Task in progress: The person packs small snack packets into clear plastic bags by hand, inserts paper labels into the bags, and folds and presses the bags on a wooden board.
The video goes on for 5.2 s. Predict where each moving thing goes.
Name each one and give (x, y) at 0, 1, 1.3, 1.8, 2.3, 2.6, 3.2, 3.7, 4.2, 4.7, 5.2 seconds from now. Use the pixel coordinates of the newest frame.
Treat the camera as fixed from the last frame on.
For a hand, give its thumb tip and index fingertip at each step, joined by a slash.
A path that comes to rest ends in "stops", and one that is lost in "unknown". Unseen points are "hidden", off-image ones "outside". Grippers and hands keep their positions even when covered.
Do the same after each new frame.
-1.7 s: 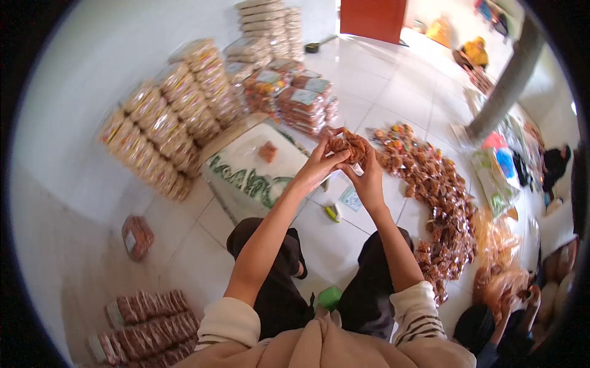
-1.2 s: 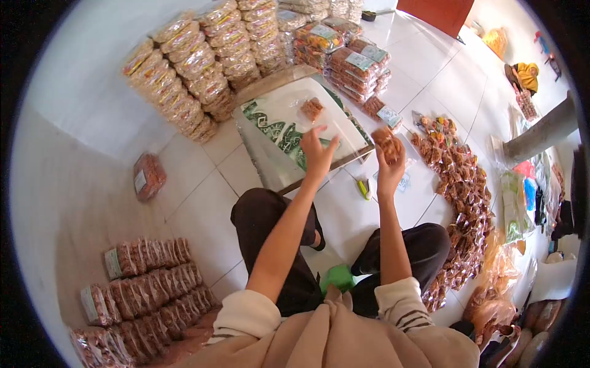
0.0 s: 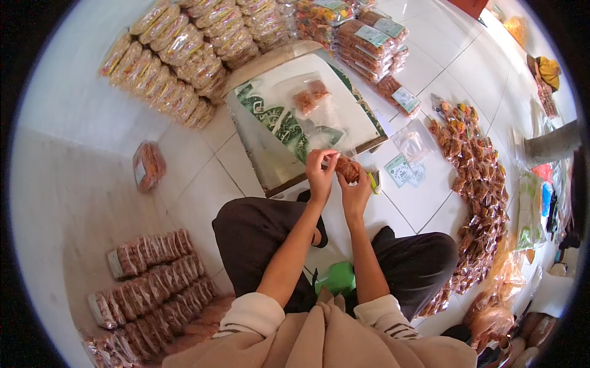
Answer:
clear plastic bag with snack packets: (321, 115) (323, 112) (321, 109) (320, 107) (320, 99) (313, 95) (323, 98) stops
bunch of small brown snack packets: (348, 169) (314, 107) (315, 106) (314, 100) (311, 86) stops
bunch of small brown snack packets: hidden hidden hidden hidden hidden hidden (452, 258) (451, 251) (467, 183) (402, 159) (379, 156)
left hand: (337, 154)/(334, 152) (303, 105)/(299, 103) (304, 109)/(298, 104) (306, 115)/(298, 99) (311, 111)/(309, 95) (304, 98)/(293, 90) (446, 220)/(451, 218) (448, 255)/(451, 247) (470, 195)/(468, 185) (360, 165)/(347, 138) (351, 144)/(341, 136)
right hand: (344, 172)/(354, 164) (313, 105)/(311, 102) (306, 107)/(315, 97) (306, 108)/(319, 94) (317, 119)/(314, 103) (383, 173)/(378, 163) (449, 260)/(451, 257) (448, 252)/(457, 256) (465, 195)/(469, 187) (397, 168)/(412, 154) (376, 159)/(386, 150)

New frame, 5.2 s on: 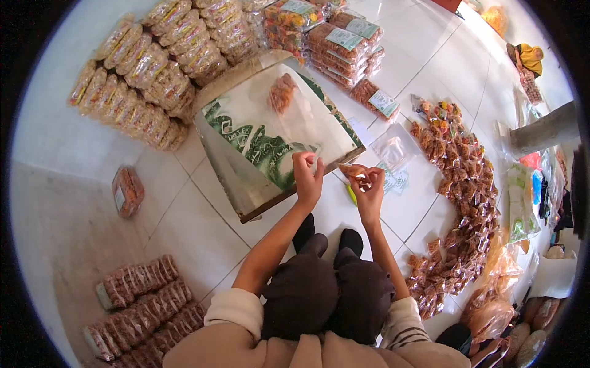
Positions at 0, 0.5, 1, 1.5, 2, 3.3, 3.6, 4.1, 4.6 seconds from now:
bunch of small brown snack packets: (355, 173) (333, 169) (297, 125) (282, 118) (273, 113) (288, 120) stops
left hand: (324, 161)/(313, 154) (327, 160)/(327, 155) (272, 110)/(267, 105) (275, 117)/(264, 116) (276, 123)/(278, 129) (280, 104)/(278, 91) (284, 102)/(286, 85) (291, 103)/(301, 88) (266, 107)/(255, 97)
right hand: (353, 177)/(363, 166) (329, 173)/(332, 160) (298, 131)/(302, 124) (283, 128)/(285, 128) (282, 123)/(284, 121) (287, 110)/(297, 100) (287, 110)/(298, 96) (295, 114)/(300, 100) (300, 131)/(301, 119)

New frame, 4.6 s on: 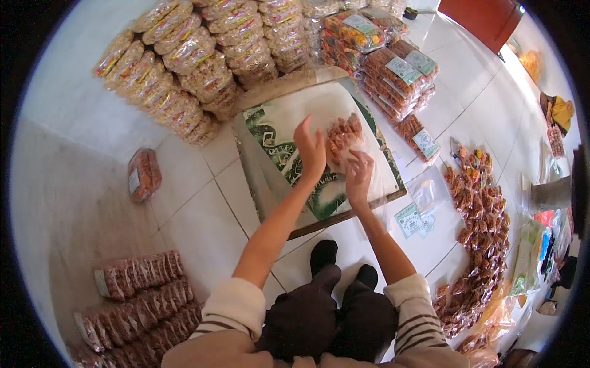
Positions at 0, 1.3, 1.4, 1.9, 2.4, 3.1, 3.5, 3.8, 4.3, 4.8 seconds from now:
bunch of small brown snack packets: (337, 147) (328, 139) (328, 139) hidden hidden hidden hidden hidden hidden hidden
large pile of small snack packets: (483, 216) (483, 216) (483, 216) (483, 216) (483, 216) (483, 216) (479, 298) (469, 278) (477, 272) (466, 255)
left hand: (320, 130)/(310, 116) (332, 169)/(315, 145) (330, 168)/(315, 142) (357, 148)/(365, 135) (365, 153)/(377, 132) (444, 327)/(463, 320) (415, 339)/(435, 338) (422, 302)/(438, 302) (477, 307)/(491, 302) (469, 285)/(480, 280)
right hand: (349, 163)/(352, 150) (332, 163)/(326, 155) (337, 172)/(334, 160) (341, 163)/(346, 144) (416, 287)/(417, 277) (431, 362)/(425, 361) (441, 333)/(440, 341) (440, 304)/(446, 311) (475, 320)/(477, 321) (471, 284)/(470, 287)

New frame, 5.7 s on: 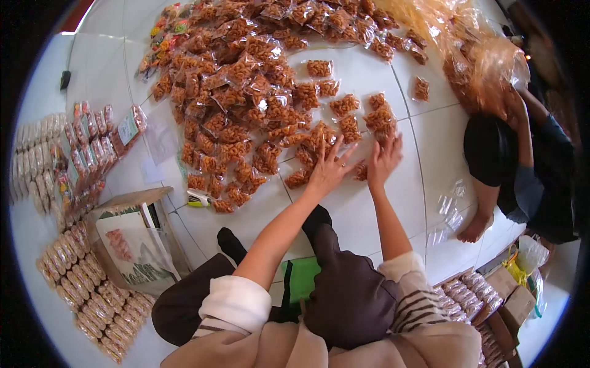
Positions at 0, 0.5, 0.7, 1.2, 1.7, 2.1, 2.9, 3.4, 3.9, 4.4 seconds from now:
large pile of small snack packets: (254, 87) (237, 89) (232, 81) (233, 64) stops
bunch of small brown snack packets: hidden hidden hidden hidden (215, 148) (208, 126) (84, 217) (84, 298) (93, 298) (125, 257)
left hand: (347, 171)/(359, 161) (267, 133)/(249, 111) (236, 138)/(214, 120) (170, 217)/(162, 207) (213, 155)/(202, 144) (204, 133)/(196, 127) (84, 220)/(83, 206) (87, 313)/(87, 305) (87, 313)/(79, 294) (116, 277)/(117, 258)
right hand: (376, 143)/(393, 131) (260, 112)/(262, 88) (242, 119)/(234, 95) (206, 171)/(211, 159) (216, 160)/(207, 152) (207, 137)/(199, 118) (90, 257)/(78, 236) (97, 309)/(78, 302) (107, 309)/(81, 307) (134, 268)/(115, 261)

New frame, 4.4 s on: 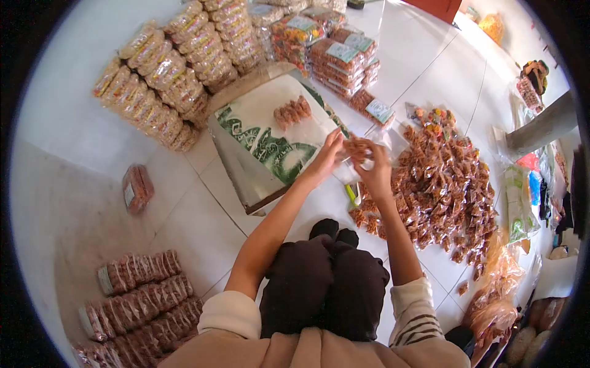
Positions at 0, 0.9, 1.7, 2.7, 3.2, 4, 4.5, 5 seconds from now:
bunch of small brown snack packets: (357, 149) (369, 194) (323, 155) (291, 126) stops
bunch of small brown snack packets: hidden hidden hidden hidden (383, 199) (395, 171) (369, 164) (349, 208)
left hand: (341, 137)/(347, 135) (341, 182)/(338, 175) (330, 169)/(330, 156) (295, 127)/(298, 122) (379, 189)/(380, 177) (392, 161)/(394, 154) (354, 162)/(351, 148) (328, 180)/(334, 163)
right hand: (356, 163)/(367, 143) (370, 200)/(375, 194) (320, 160)/(328, 145) (314, 169)/(312, 152) (391, 198)/(394, 192) (410, 174)/(418, 166) (362, 171)/(379, 152) (341, 211)/(357, 198)

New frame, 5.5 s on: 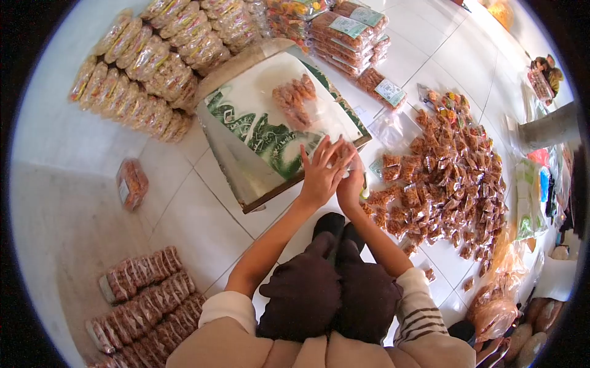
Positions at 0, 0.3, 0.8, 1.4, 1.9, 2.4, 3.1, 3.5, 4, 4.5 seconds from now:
clear plastic bag with snack packets: (306, 114) (309, 110) (311, 107) (314, 111) (315, 112) stops
bunch of small brown snack packets: (348, 164) (341, 135) (334, 111) (341, 125) (340, 137) (334, 126) (323, 120) stops
bunch of small brown snack packets: hidden hidden hidden hidden hidden hidden (394, 169) (403, 165) (408, 190) (365, 192)
left hand: (344, 168)/(355, 152) (322, 137)/(322, 118) (326, 111)/(329, 94) (322, 110)/(325, 104) (342, 121)/(341, 118) (342, 121)/(343, 119) (393, 180)/(388, 167) (406, 166)/(403, 156) (365, 191)/(355, 160) (357, 176)/(359, 155)
right hand: (337, 163)/(352, 145) (335, 140)/(348, 123) (330, 117)/(341, 101) (339, 128)/(348, 117) (337, 139)/(346, 124) (337, 136)/(337, 121) (393, 179)/(400, 167) (405, 174)/(413, 158) (406, 198)/(409, 191) (369, 196)/(362, 186)

